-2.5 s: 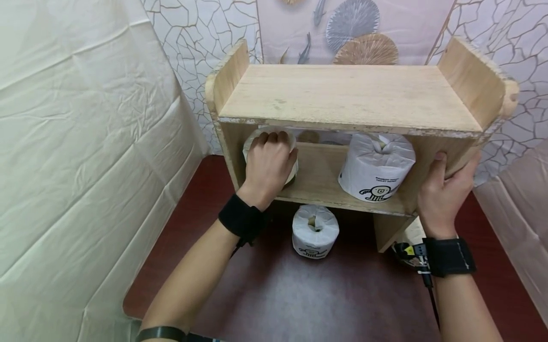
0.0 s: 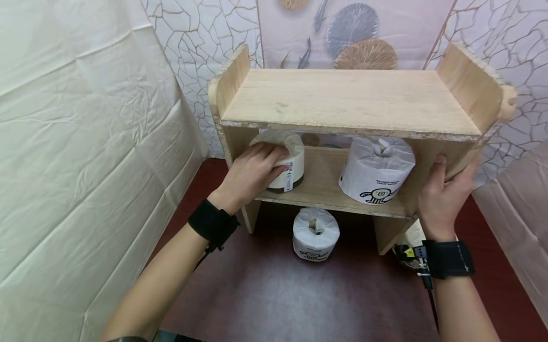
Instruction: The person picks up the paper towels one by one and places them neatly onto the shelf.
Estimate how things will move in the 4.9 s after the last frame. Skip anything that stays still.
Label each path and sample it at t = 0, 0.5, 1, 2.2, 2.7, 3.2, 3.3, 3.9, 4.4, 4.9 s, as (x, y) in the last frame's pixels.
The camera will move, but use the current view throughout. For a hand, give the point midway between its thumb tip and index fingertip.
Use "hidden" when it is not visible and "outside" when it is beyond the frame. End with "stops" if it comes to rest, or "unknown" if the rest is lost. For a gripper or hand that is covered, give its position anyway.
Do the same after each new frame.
left hand: (291, 162) (299, 157) (305, 147) (298, 146) (297, 142) (302, 148) (302, 149) (295, 156) (290, 156) (286, 160)

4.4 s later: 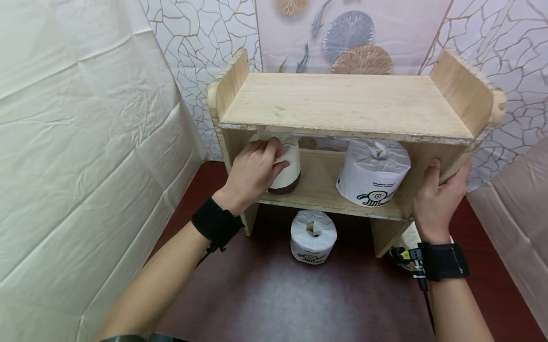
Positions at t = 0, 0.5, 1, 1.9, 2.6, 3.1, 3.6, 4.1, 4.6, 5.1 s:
left hand: (288, 159) (285, 162) (283, 162) (288, 159) (300, 152) (298, 152) (292, 151) stops

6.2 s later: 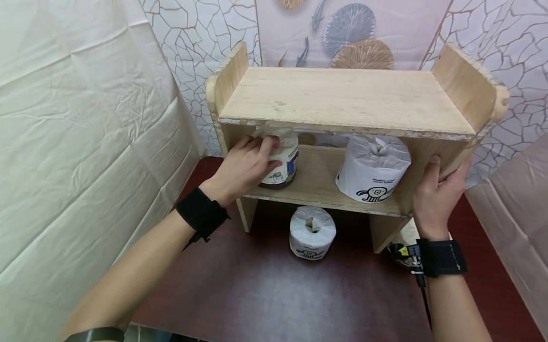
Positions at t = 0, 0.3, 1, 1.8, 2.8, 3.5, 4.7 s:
left hand: (284, 154) (284, 155) (291, 150) (301, 146) (299, 145) (301, 138) (299, 149)

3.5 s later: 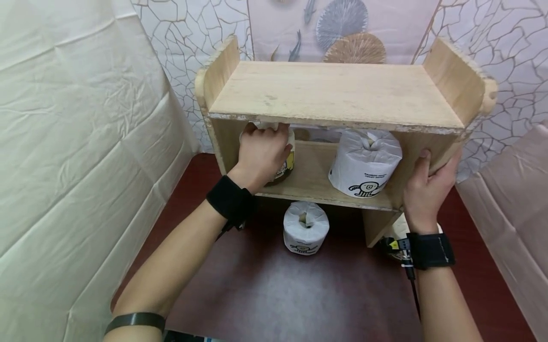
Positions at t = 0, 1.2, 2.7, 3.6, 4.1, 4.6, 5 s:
left hand: (293, 133) (291, 145) (299, 151) (289, 149) (267, 147) (253, 148) (238, 141)

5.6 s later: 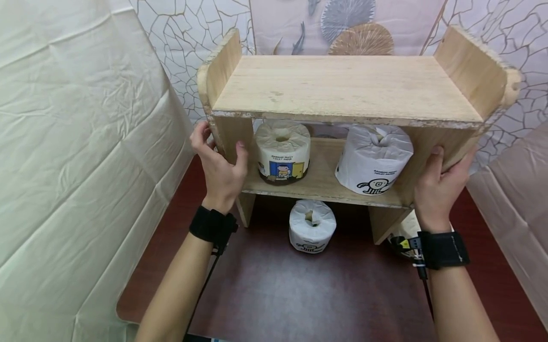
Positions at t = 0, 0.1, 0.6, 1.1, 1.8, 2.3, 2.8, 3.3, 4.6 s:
left hand: (230, 132) (229, 130) (230, 124) (241, 130) stops
right hand: (455, 136) (455, 136) (456, 136) (456, 137) (454, 141) (449, 143) (456, 161) (423, 181) (342, 217)

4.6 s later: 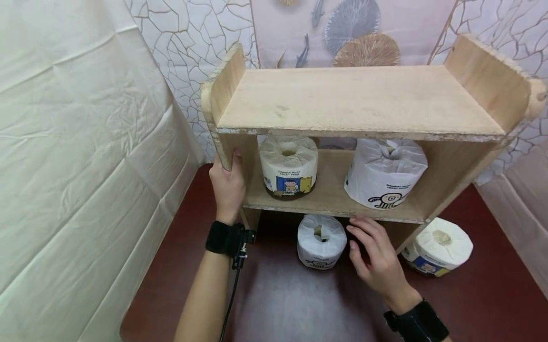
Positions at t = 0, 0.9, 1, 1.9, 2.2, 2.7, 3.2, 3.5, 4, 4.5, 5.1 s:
white paper roll with black print: (321, 241) (321, 241) (321, 241) (319, 243) (319, 243) (318, 242) (321, 245) (324, 248) (327, 254) (332, 262) (342, 260)
right hand: (354, 233) (338, 245) (338, 245) (335, 247) (334, 247) (334, 246) (338, 249) (343, 252) (349, 258) (353, 267) (368, 265)

